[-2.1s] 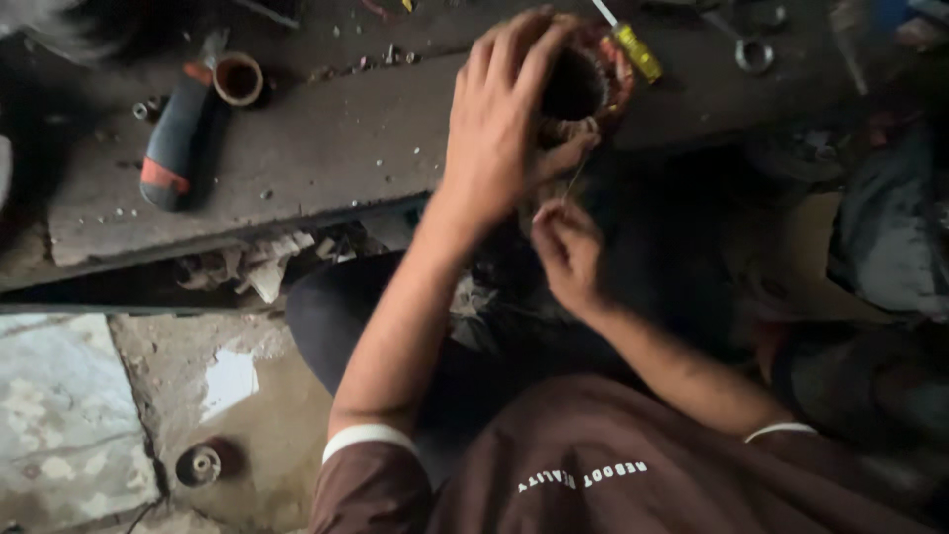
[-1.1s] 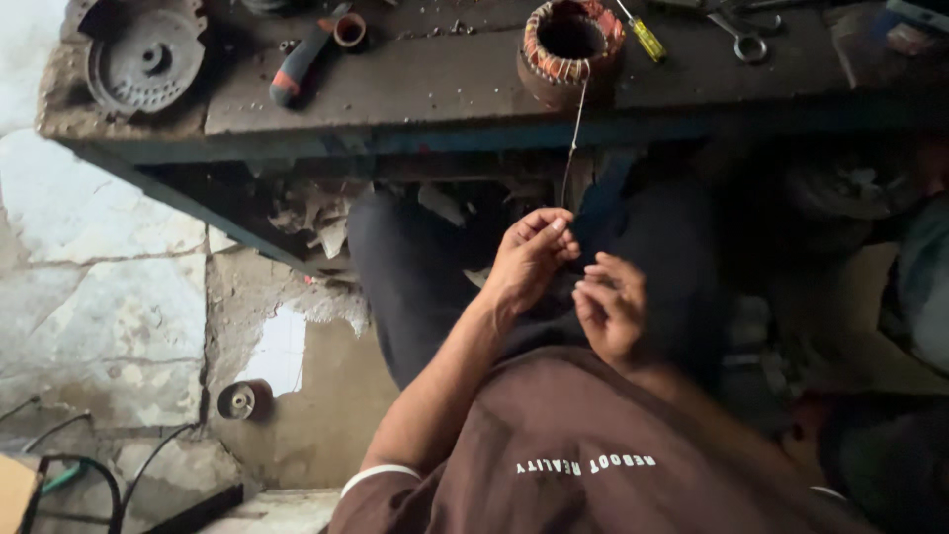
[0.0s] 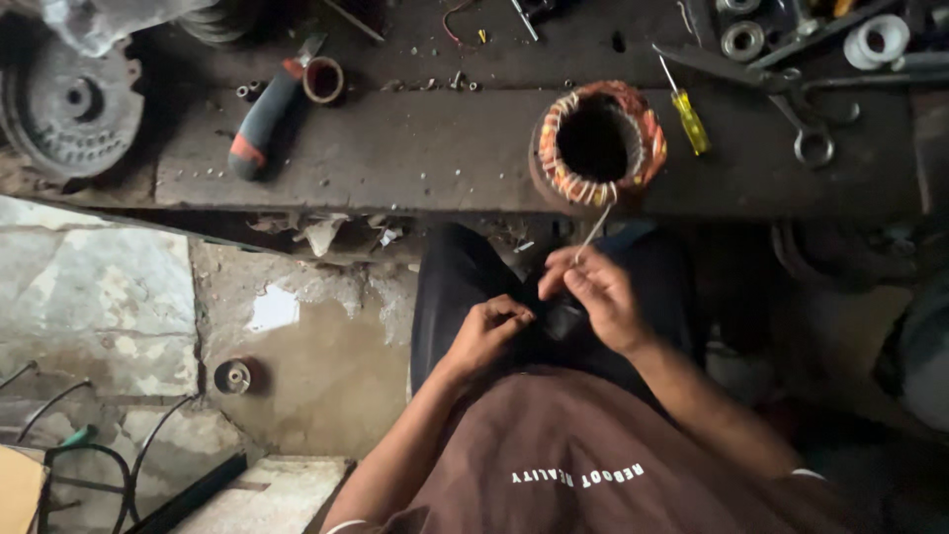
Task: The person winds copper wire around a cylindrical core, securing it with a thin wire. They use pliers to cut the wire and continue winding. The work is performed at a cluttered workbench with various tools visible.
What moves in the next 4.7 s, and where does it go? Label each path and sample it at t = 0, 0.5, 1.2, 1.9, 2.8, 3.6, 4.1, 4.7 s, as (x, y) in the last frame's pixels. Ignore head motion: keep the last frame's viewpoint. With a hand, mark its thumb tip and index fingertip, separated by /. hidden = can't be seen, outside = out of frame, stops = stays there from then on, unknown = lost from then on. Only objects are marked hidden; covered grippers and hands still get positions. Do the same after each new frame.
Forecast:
white binding thread with thin wire tip: (596, 230) (582, 252) (567, 211) (531, 189) (579, 207) (603, 225) (628, 203) (585, 233)
left hand: (524, 322)/(528, 320) (559, 278)/(570, 277) (549, 258)/(556, 254) (471, 233)/(476, 235) (555, 313)/(568, 329) (552, 313)/(576, 320) (528, 294)/(528, 301) (517, 244)/(511, 243)
right hand: (571, 278)/(557, 269) (552, 310)/(550, 308) (603, 329)/(605, 324) (577, 324)/(578, 316) (570, 309)/(560, 293) (582, 295)/(570, 287) (613, 256)/(614, 242) (628, 254)/(622, 241)

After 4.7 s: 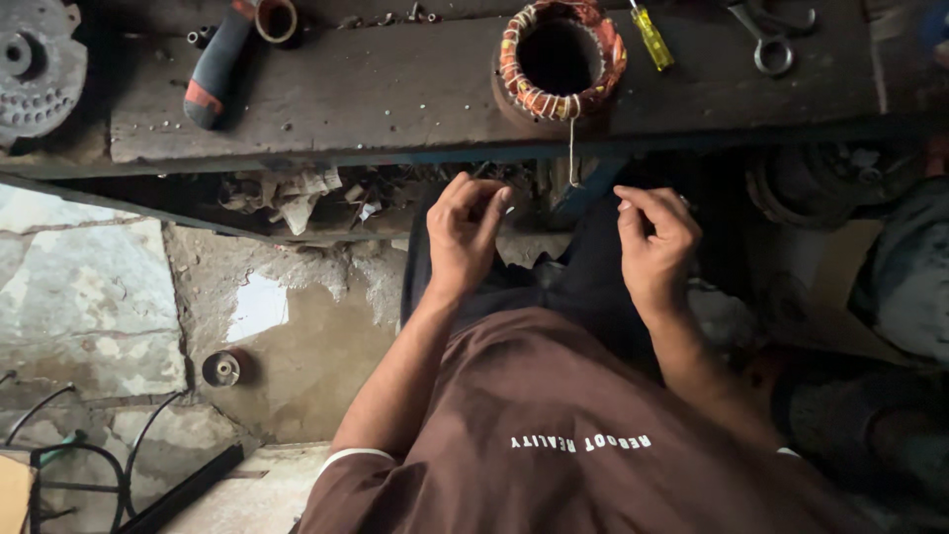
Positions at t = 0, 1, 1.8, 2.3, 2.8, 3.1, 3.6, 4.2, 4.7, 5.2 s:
metal scissors: (746, 12) (746, 12) (746, 12) (746, 12) (746, 12) (746, 12) (746, 12) outside (768, 38) (743, 127)
white binding thread with thin wire tip: (572, 160) (572, 160) (572, 160) (574, 159) (566, 162) (569, 160) (558, 143) (583, 133) (557, 146) (550, 133)
left hand: (508, 193)/(502, 192) (522, 201)/(521, 199) (526, 203)/(517, 193) (559, 193)/(568, 182) (544, 206)/(554, 208) (540, 218)/(549, 215) (491, 189)/(498, 175) (571, 151)/(577, 163) (532, 164)/(532, 188) (531, 150)/(521, 166)
right hand: (626, 203)/(620, 188) (596, 234)/(584, 218) (600, 179)/(617, 139) (564, 233)/(557, 230) (567, 254)/(579, 220) (568, 262)/(573, 213) (824, 24)/(843, 3) (756, 74)/(770, 26) (775, 126)/(808, 82) (708, 188)/(731, 192)

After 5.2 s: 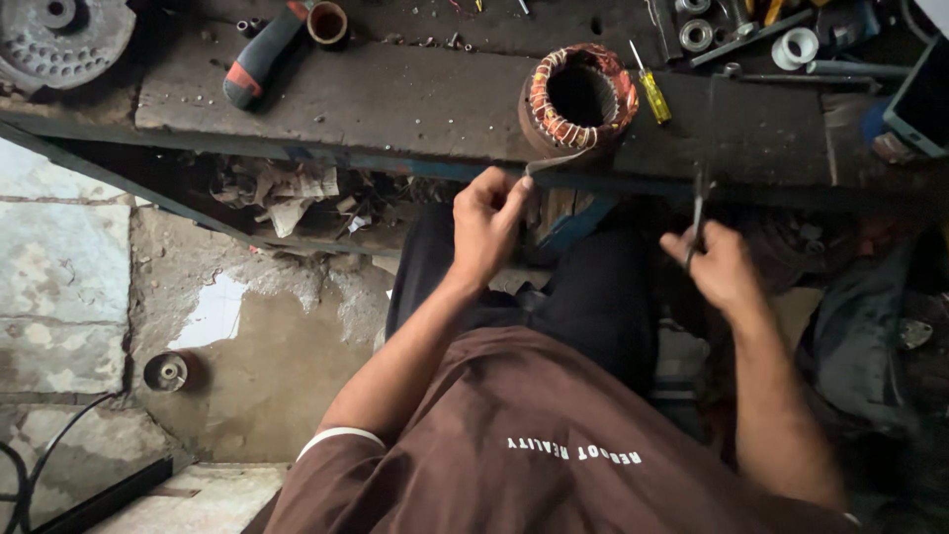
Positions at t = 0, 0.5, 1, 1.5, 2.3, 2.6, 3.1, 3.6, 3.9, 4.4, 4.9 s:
metal scissors: (700, 193) (617, 249) (596, 241) (546, 190) (519, 169) (523, 170) (532, 241) (560, 284) (586, 297) (746, 126) (749, 133)
white binding thread with thin wire tip: (555, 162) (573, 163) (577, 156) (535, 160) (508, 154) (510, 155) (530, 147) stops
left hand: (529, 182)/(517, 196) (556, 184)/(532, 203) (548, 161)/(549, 179) (505, 148)/(502, 170) (486, 137)/(483, 161) (488, 139)/(485, 162) (489, 164)/(473, 182) (523, 129)/(495, 152) (475, 128)/(468, 157) (456, 219)/(468, 219) (500, 230)/(501, 237)
right hand: (669, 243)/(687, 250) (620, 313)/(611, 296) (619, 311)/(602, 290) (588, 263)/(561, 253) (549, 244)/(546, 236) (549, 244)/(550, 240) (544, 292)/(549, 296) (560, 320)/(559, 328) (568, 316)/(584, 309) (728, 185)/(776, 157) (736, 194)/(765, 157)

